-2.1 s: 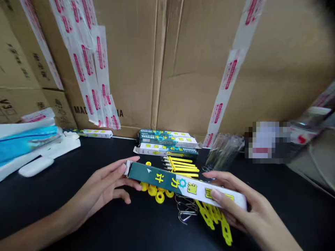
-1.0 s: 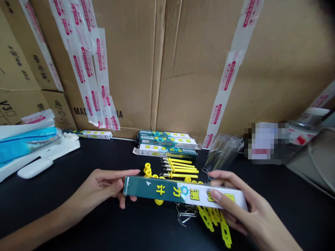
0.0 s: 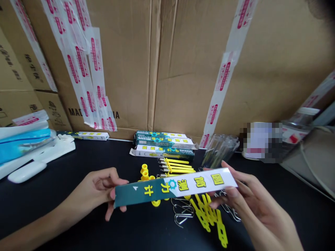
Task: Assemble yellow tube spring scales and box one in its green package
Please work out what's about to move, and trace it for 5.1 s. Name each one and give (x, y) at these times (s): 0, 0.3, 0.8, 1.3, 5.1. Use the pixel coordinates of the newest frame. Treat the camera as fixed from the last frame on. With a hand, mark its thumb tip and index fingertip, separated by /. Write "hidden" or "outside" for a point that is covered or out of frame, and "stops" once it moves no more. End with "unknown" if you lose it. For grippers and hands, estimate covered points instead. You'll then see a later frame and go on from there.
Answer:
green and white package box: (174, 187) (171, 184) (168, 179) (169, 194) (120, 164)
left hand: (122, 192)/(117, 193) (118, 189)/(127, 185) (119, 175)/(127, 170) (111, 162)/(131, 164) (118, 175)/(119, 147)
right hand: (222, 189)/(219, 167) (228, 181)/(218, 162) (221, 183)/(212, 171) (216, 181)/(219, 214) unknown

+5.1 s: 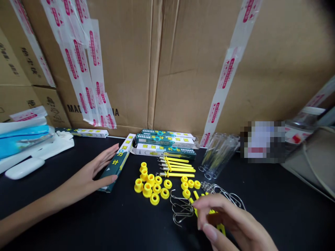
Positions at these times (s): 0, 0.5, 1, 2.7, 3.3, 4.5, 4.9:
yellow rod with metal spring: (178, 175) (178, 175) (178, 175) (178, 175) (168, 174) (165, 224) (155, 200)
left hand: (116, 173)/(118, 145) (122, 192)/(129, 157) (122, 190)/(128, 157) (126, 241)/outside (157, 245)/outside (150, 225)/(162, 222) (141, 188)/(141, 207)

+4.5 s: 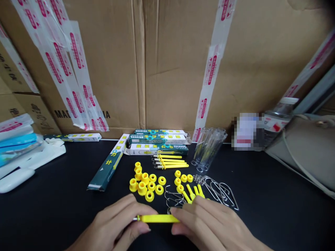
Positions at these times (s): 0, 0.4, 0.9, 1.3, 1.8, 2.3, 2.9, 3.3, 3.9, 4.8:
yellow rod with metal spring: (159, 219) (149, 197) (151, 197) (150, 195) (150, 204) (152, 209) (159, 223) (159, 222) (163, 234) (147, 196)
yellow ring cap: (162, 181) (162, 181) (161, 178) (167, 175) (178, 197) (176, 201) (171, 223) (167, 221) (164, 236) (143, 199)
left hand: (145, 222)/(156, 217) (134, 187)/(137, 206) (138, 195)/(142, 204) (136, 194)/(141, 201) (139, 207)/(147, 208) (141, 214)/(148, 218) (143, 227)/(153, 229) (144, 225)/(148, 232) (145, 231)/(154, 240) (140, 202)/(146, 193)
right hand: (183, 228)/(173, 211) (188, 182)/(180, 185) (162, 181)/(159, 178) (168, 180)/(163, 174) (176, 202)/(172, 195) (177, 204)/(173, 194) (164, 235)/(167, 221) (166, 229)/(163, 217) (162, 249)/(162, 233) (180, 198)/(174, 196)

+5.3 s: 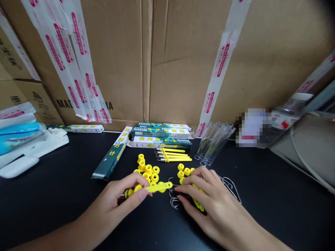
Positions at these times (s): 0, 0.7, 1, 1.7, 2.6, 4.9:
yellow rod with metal spring: (149, 189) (148, 202) (150, 208) (149, 206) (141, 208) (164, 214)
yellow ring cap: (138, 190) (135, 203) hidden hidden hidden hidden
left hand: (151, 187)/(149, 197) (145, 201)/(146, 207) (151, 208)/(150, 213) (153, 209)/(151, 213) (140, 216)/(171, 206) (141, 216)/(168, 209)
right hand: (182, 192)/(175, 194) (188, 187)/(183, 196) (193, 191)/(186, 199) (182, 200)/(179, 204) (179, 206)/(173, 213) unknown

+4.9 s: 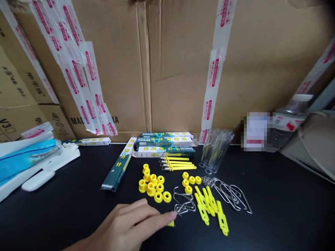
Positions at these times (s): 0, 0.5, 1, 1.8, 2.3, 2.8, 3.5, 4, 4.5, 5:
yellow rod with metal spring: (170, 224) (171, 224) (163, 214) (153, 224) (159, 221) (165, 232) (169, 245) (171, 244) (172, 250) (171, 242)
metal S-hook: (180, 211) (181, 211) (180, 215) (178, 221) (169, 227) (172, 231) (168, 248) (170, 250) outside outside
left hand: (148, 225)/(173, 218) (148, 223)/(173, 218) (148, 215)/(170, 208) (164, 225)/(163, 231) (161, 224)/(169, 222) (162, 231)/(165, 240) (155, 239)/outside (164, 236)/outside (164, 243)/outside (162, 231)/outside

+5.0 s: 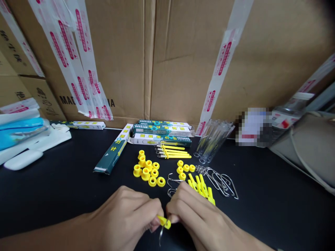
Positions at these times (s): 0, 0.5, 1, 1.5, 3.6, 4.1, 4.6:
yellow rod with metal spring: (163, 222) (161, 204) (160, 206) (150, 200) (147, 200) (139, 206) (146, 214)
metal S-hook: (163, 229) (171, 210) (171, 205) (172, 201) hidden hidden hidden
left hand: (155, 211)/(151, 232) (163, 205)/(160, 214) (164, 210)/(161, 214) (155, 201)/(159, 200) (142, 171)/(153, 177) (148, 175)/(151, 188) (160, 198)/(159, 194)
right hand: (179, 209)/(172, 229) (166, 220)/(172, 214) (165, 207)/(163, 206) (171, 200)/(168, 206) unknown

